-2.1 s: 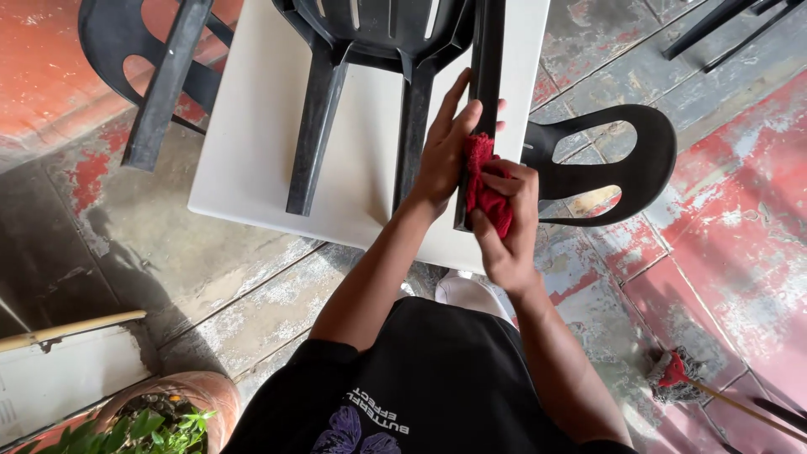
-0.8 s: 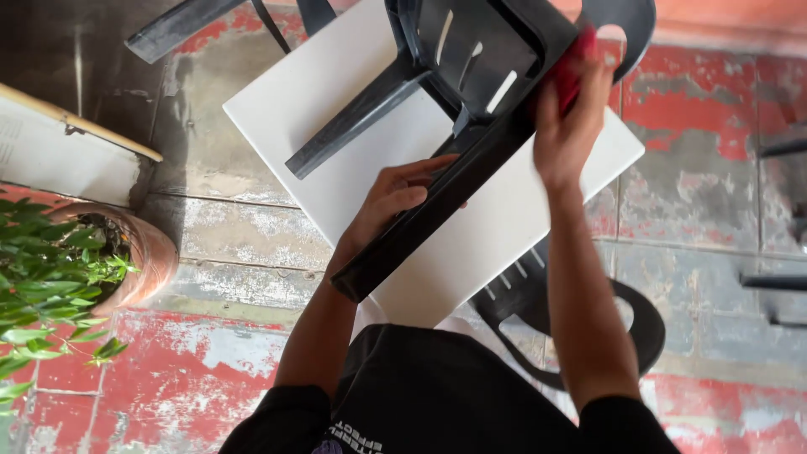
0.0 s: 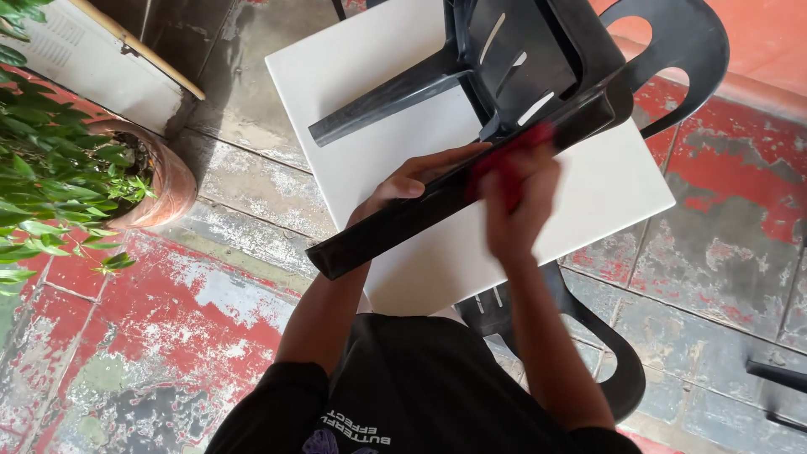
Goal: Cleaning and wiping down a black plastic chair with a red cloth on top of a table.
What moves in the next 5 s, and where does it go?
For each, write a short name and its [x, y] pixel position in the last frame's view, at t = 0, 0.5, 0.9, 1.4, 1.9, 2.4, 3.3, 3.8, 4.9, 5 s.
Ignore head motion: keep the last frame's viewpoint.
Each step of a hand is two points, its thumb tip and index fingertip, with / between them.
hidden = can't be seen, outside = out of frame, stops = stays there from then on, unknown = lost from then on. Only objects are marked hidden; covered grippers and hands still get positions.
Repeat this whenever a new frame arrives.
black plastic chair: [520, 66] [515, 72] [508, 68] [531, 29] [550, 2] outside [512, 4] [534, 18] [524, 30] [513, 30]
red cloth: [511, 164] [592, 119] [485, 178] [510, 99] [604, 111] [538, 123] [400, 186] [624, 88] [509, 114] [479, 130]
left hand: [417, 189]/[482, 149] [420, 194]/[481, 151] [418, 187]/[488, 148] [461, 214]/[489, 117] [596, 78]/[625, 87] [501, 142]/[531, 132] [380, 198]/[421, 185] [621, 76]/[647, 89] [486, 151]/[519, 95] [457, 167]/[482, 109]
right hand: [494, 179]/[511, 162] [585, 129]/[599, 115] [473, 188]/[493, 169] [551, 89]/[566, 81] [545, 100]/[617, 92] [595, 108]/[650, 96] [578, 100]/[630, 90] [583, 114]/[630, 105] [533, 128]/[568, 95] [539, 133]/[555, 97]

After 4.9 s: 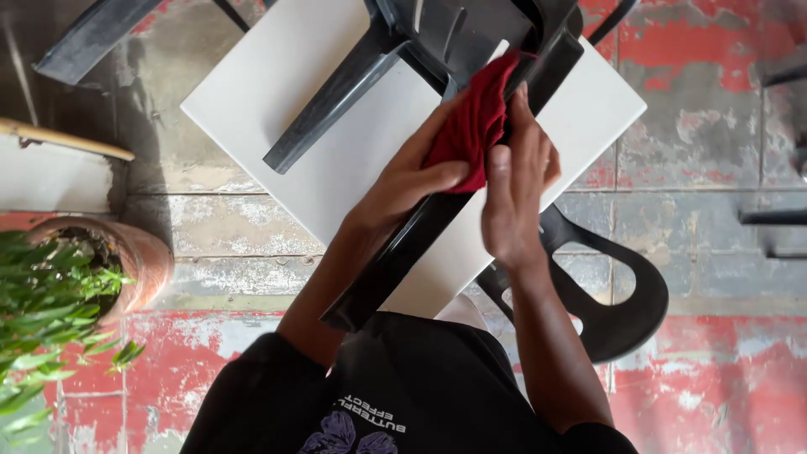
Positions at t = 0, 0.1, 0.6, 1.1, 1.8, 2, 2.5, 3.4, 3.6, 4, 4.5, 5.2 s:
black plastic chair: [460, 38] [449, 42] [433, 28] [422, 38] [467, 27] [482, 29] [425, 112] [423, 143] [399, 153] [389, 145] [384, 135] [384, 129]
red cloth: [472, 129] [446, 154] [293, 286] [477, 73] [509, 86] [504, 83] [377, 74] [414, 28] [385, 131] [453, 35] [334, 194] [354, 170]
left hand: [461, 178]/[474, 101] [437, 204]/[441, 126] [301, 328]/[299, 273] [491, 114]/[483, 59] [475, 102]/[488, 62] [478, 96]/[491, 54] [371, 72]/[362, 36] [449, 112]/[450, 4] [386, 138]/[361, 56] [319, 135]/[324, 89] [287, 183]/[295, 152] [312, 151]/[323, 158]
right hand: [502, 142]/[525, 87] [510, 144]/[512, 92] [453, 154]/[483, 88] [468, 145]/[476, 111] [533, 80]/[549, 40] [533, 90]/[557, 52] [406, 163]/[453, 116] [436, 109]/[439, 53] [376, 148]/[382, 102] [438, 46]/[446, 28] [330, 205]/[323, 182] [356, 191]/[353, 169]

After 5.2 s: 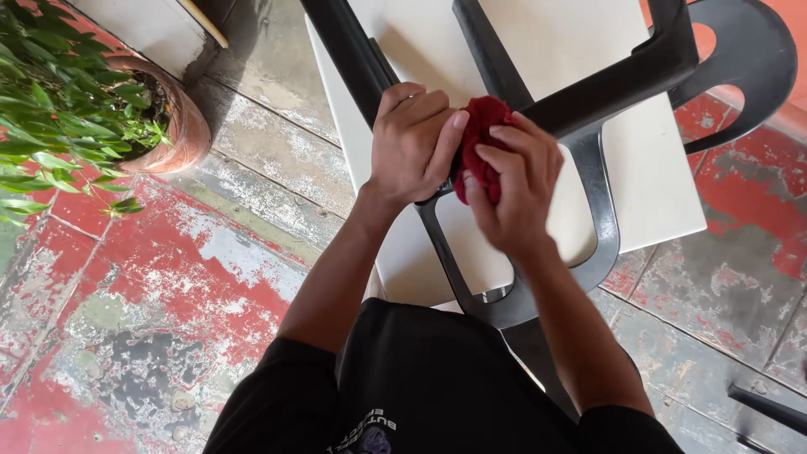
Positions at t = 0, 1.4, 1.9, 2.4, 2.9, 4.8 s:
black plastic chair: [536, 120] [511, 123] [544, 117] [523, 120] [547, 100] [555, 69]
red cloth: [483, 145] [524, 96] [689, 46] [628, 52] [668, 29] [581, 183]
left hand: [462, 110]/[461, 122] [494, 98]/[469, 130] [521, 111]/[505, 113] [477, 133]/[468, 129] [530, 132]/[510, 100] outside
right hand: [472, 165]/[484, 144] [496, 121]/[524, 102] [711, 12]/[713, 5] [649, 41]/[661, 21] outside [584, 184]/[621, 173]

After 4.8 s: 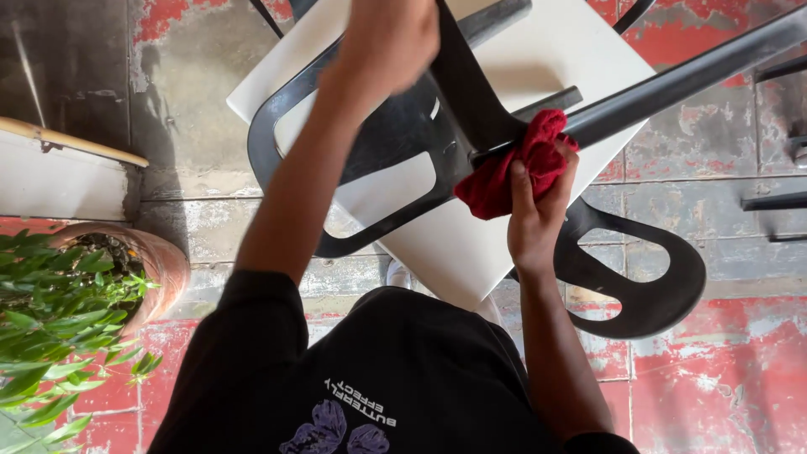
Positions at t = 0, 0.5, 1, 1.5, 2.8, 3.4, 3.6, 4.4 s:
black plastic chair: [448, 88] [383, 65] [365, 53] [366, 47] [430, 95] [436, 133] [444, 126] [434, 135]
red cloth: [517, 166] [526, 144] [476, 167] [590, 96] [664, 87] [551, 167] [490, 204] [604, 102]
left hand: [424, 19]/[447, 0] [509, 103]/[486, 134] [487, 99]/[491, 128] [486, 96]/[463, 136] [514, 140]/[490, 153] [519, 142]/[494, 168] [518, 150]/[499, 164] [527, 176]/[509, 134]
right hand: [520, 167]/[544, 143] [544, 143]/[568, 110] [464, 181]/[488, 155] [541, 128]/[562, 103] [656, 116]/[678, 88] [539, 204]/[541, 194] [468, 239]/[479, 221] [637, 120]/[609, 104]

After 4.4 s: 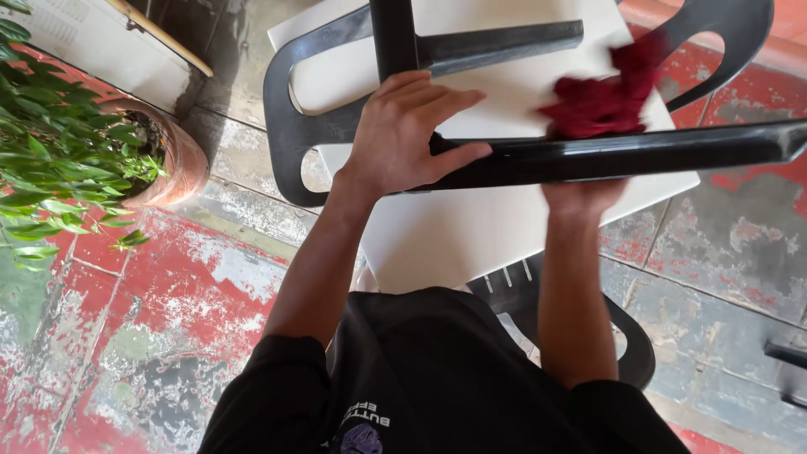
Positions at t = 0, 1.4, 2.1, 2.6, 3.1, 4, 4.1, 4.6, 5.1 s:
black plastic chair: [397, 69] [409, 85] [441, 41] [412, 12] [383, 6] [420, 25] [420, 25] [441, 8] [457, 25]
red cloth: [603, 98] [461, 202] [491, 226] [457, 219] [436, 208] [386, 157] [409, 134] [447, 157] [446, 69]
left hand: [484, 147]/[479, 96] [495, 156]/[481, 124] [488, 156]/[502, 140] [471, 156]/[500, 120] [459, 144]/[484, 104] [381, 201]/[395, 137] [399, 162]/[407, 109] [445, 180]/[445, 143] [439, 92]/[437, 53]
right hand: [633, 130]/[607, 102] [479, 195]/[483, 155] [492, 227]/[524, 206] [432, 208]/[467, 210] [418, 207]/[455, 207] [371, 182]/[400, 155] [380, 156]/[408, 134] [496, 32]/[511, 71] [516, 26]/[504, 51]

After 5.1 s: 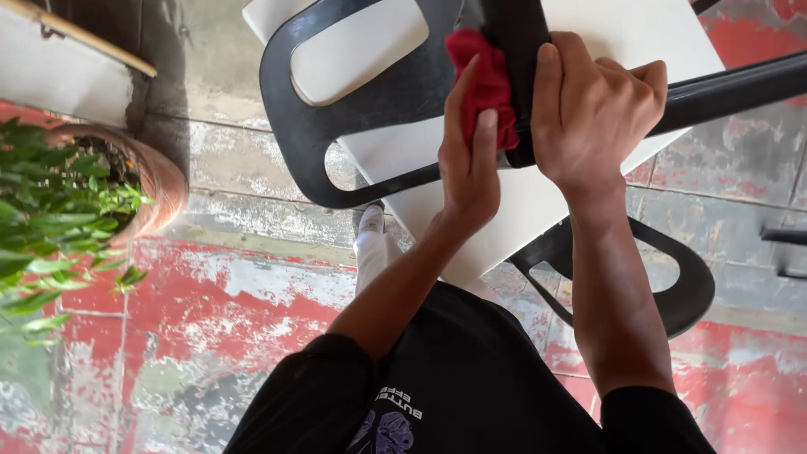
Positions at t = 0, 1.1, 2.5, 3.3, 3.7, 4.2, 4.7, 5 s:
black plastic chair: [498, 50] [521, 48] outside outside outside outside outside outside
red cloth: [484, 91] [479, 108] outside outside outside outside outside outside
left hand: [481, 117]/[470, 74] [483, 112]/[481, 98] outside outside outside outside outside outside
right hand: [566, 49]/[547, 69] [595, 76]/[580, 74] [597, 65]/[595, 69] [608, 70]/[602, 66] [611, 80]/[604, 74] [613, 71]/[606, 67] [607, 73]/[604, 68] [610, 70]/[609, 62]

